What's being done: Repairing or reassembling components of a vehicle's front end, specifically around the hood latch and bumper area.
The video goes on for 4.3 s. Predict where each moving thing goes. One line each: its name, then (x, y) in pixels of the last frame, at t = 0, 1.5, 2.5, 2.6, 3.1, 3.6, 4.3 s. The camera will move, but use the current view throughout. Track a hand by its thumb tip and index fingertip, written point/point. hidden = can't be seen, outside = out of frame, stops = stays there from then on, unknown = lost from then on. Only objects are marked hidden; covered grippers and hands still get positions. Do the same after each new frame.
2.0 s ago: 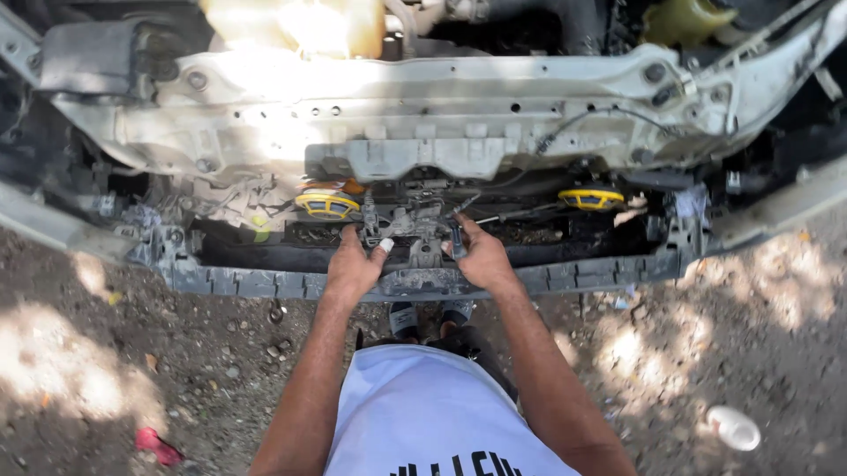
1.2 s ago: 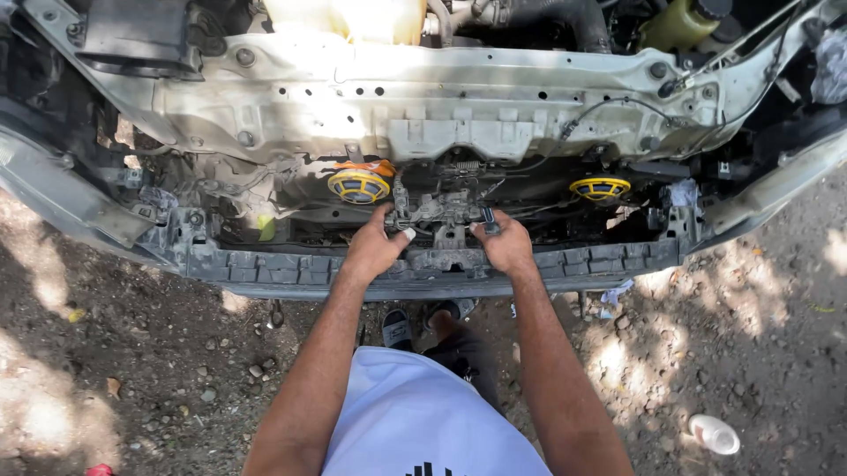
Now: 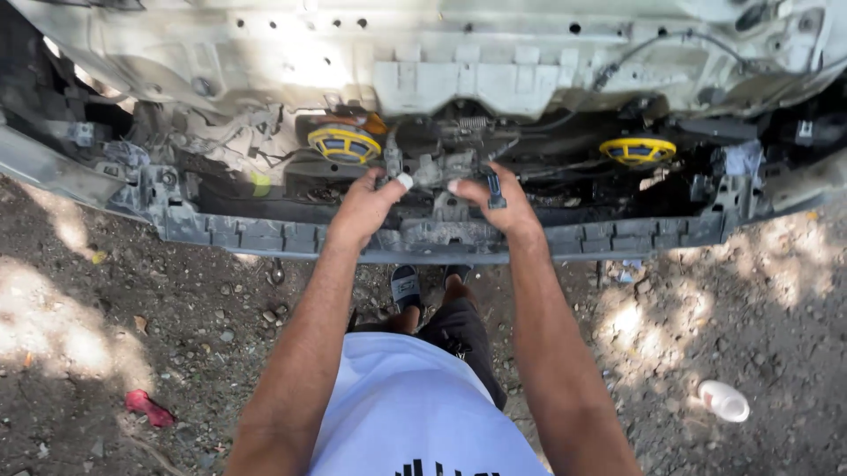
metal hood latch assembly: (443, 163) (447, 181) (443, 175) (444, 173) (443, 171) (449, 173) (453, 162)
gray wiring connector: (393, 159) (396, 191) (389, 185) (390, 183) (390, 188) (403, 179) (412, 158)
left hand: (404, 179)/(388, 171) (412, 194)/(404, 180) (411, 197)/(413, 191) (412, 195)/(412, 186) (414, 199)/(408, 185) (424, 188)/(415, 188) (428, 191)/(412, 151)
right hand: (451, 186)/(458, 177) (451, 214)/(449, 195) (447, 206)/(444, 178) (444, 212)/(441, 187) (449, 184)/(454, 182) (453, 207)/(460, 174) (457, 186)/(484, 167)

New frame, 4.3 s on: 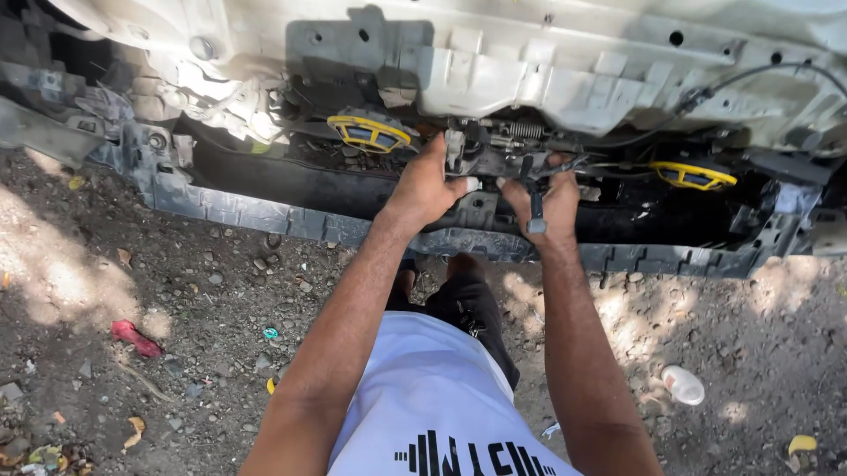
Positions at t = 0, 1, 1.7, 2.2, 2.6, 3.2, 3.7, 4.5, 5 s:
metal hood latch assembly: (500, 156) (491, 156) (493, 163) (490, 155) (496, 158) (481, 166) (486, 156) (495, 165) (490, 178)
gray wiring connector: (454, 145) (447, 149) (449, 156) (445, 151) (451, 156) (449, 154) (448, 152) (453, 170) hidden
left hand: (468, 186)/(454, 137) (464, 182)/(451, 144) (465, 189)/(452, 155) (465, 188)/(457, 154) (471, 184)/(453, 144) (462, 184)/(448, 147) (465, 179)/(449, 141) (470, 198)/(434, 155) (464, 186)/(444, 165)
right hand: (501, 184)/(534, 165) (492, 185)/(521, 159) (493, 187)/(539, 162) (495, 187)/(530, 174) (484, 190)/(528, 165) (483, 183)/(514, 160) (484, 181)/(522, 149) (490, 195)/(514, 170) (490, 212)/(508, 176)

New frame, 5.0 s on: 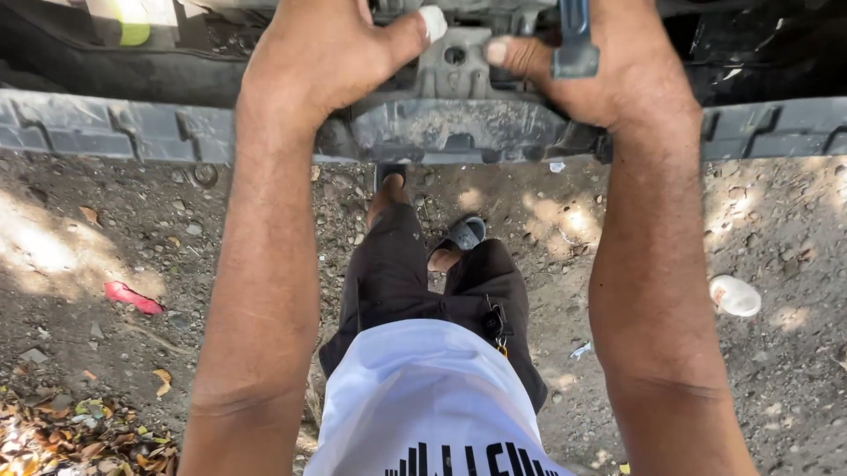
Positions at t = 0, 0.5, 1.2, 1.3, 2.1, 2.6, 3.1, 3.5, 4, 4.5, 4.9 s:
metal hood latch assembly: (490, 8) outside outside outside outside outside outside outside (558, 11) outside outside
gray wiring connector: hidden hidden outside outside hidden hidden hidden hidden hidden hidden (415, 26)
left hand: (436, 32)/outside (437, 18)/(411, 4) (460, 45)/outside (463, 50)/outside (458, 54)/outside (434, 64)/outside (436, 65)/(437, 17) (439, 64)/(424, 13) (445, 71)/(423, 17) (426, 81)/outside (421, 147)/(393, 80)
right hand: (490, 86)/(527, 6) (511, 32)/outside (527, 36)/outside (526, 32)/outside (501, 62)/(545, 49) (513, 70)/(579, 39) (599, 102)/(674, 39) (618, 46)/(646, 12) (601, 18)/outside (609, 123)/(622, 104) (453, 213)/(513, 104)

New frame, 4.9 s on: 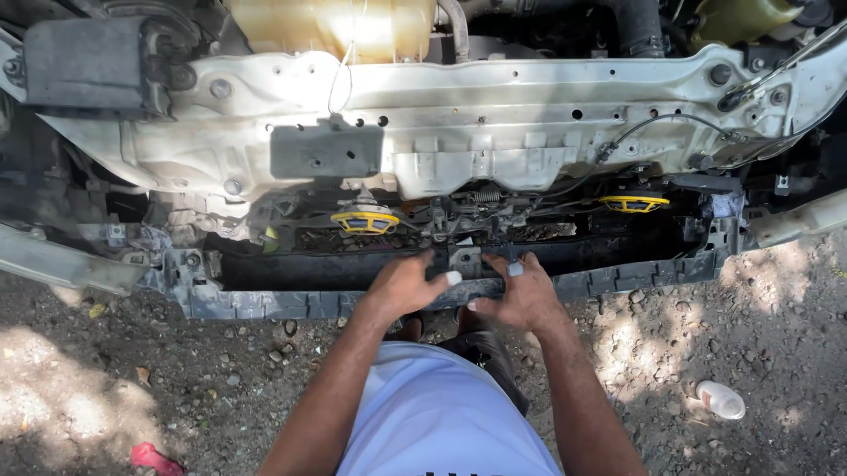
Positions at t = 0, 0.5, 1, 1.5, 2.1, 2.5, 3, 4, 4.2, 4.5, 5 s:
gray wiring connector: (439, 227) (422, 248) (410, 263) (396, 267) (410, 267) (399, 257) hidden hidden hidden (413, 218) (415, 227)
left hand: (450, 278)/(430, 250) (408, 249)/(409, 229) (415, 242)/(414, 236) (404, 257)/(404, 261) (399, 240)/(420, 249) (401, 256)/(404, 245) (426, 228)/(430, 211) (430, 239)/(429, 235) (415, 240)/(416, 234) (416, 222)/(418, 207) (421, 221)/(417, 210)
right hand: (471, 310)/(490, 253) (471, 289)/(491, 251) (470, 288)/(489, 250) (458, 303)/(474, 267) (451, 303)/(464, 268) (452, 305)/(466, 268) (454, 300)/(467, 266) (455, 302)/(465, 273) (463, 315)/(475, 294) (496, 366)/(503, 352) (509, 397)/(514, 387)

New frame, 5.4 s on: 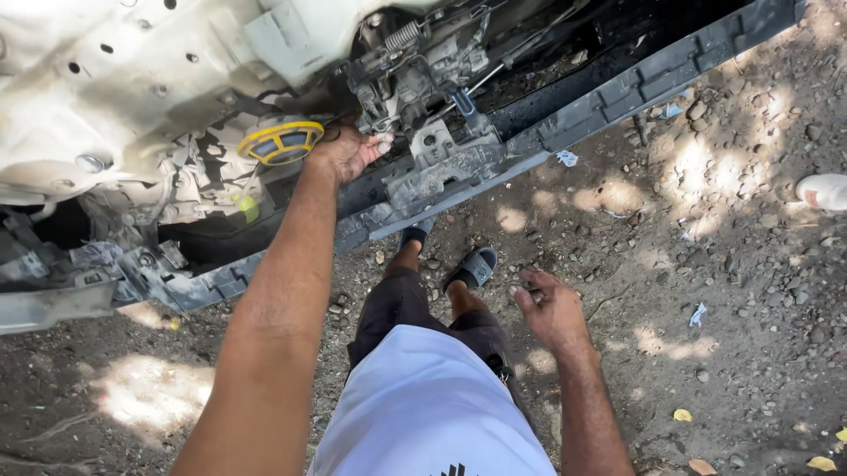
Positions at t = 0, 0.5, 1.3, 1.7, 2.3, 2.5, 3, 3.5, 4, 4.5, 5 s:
left hand: (374, 132)/(379, 123) (368, 143)/(368, 133) (363, 132)/(376, 130) (368, 141)/(386, 136) (379, 122)/(400, 126) (380, 139)/(395, 144) (385, 216)/(365, 198) (404, 255)/(380, 208) (352, 232)/(337, 205) (354, 292)/(342, 279) (324, 344)/(310, 340)
right hand: (515, 290)/(524, 275) (516, 281)/(525, 267) (516, 271)/(525, 259) (518, 270)/(527, 256) (505, 238)/(521, 220) (486, 236)/(500, 212) (480, 216)/(484, 183) (481, 221)/(494, 182) (574, 162)/(587, 127) outside outside

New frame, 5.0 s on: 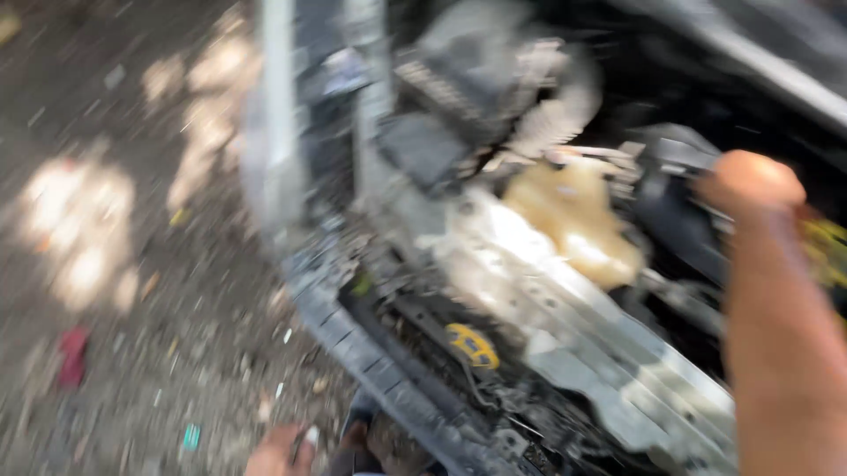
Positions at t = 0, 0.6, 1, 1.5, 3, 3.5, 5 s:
Y-shaped socket wrench: (661, 257) (518, 289) (417, 312) (341, 314) (302, 295) (322, 292) (319, 293)
left hand: (315, 425)/(309, 409) (305, 325)/(301, 300) (314, 305)/(324, 291) (316, 305)/(324, 283) (320, 305)/(329, 291) (314, 307)/(325, 296) (319, 306)/(329, 302)
right hand: (690, 188)/(704, 186) (556, 186)/(552, 180) (424, 315)/(416, 323) (347, 328)/(340, 309) (302, 309)/(322, 288) (312, 291)/(328, 307) (310, 296)/(327, 309)

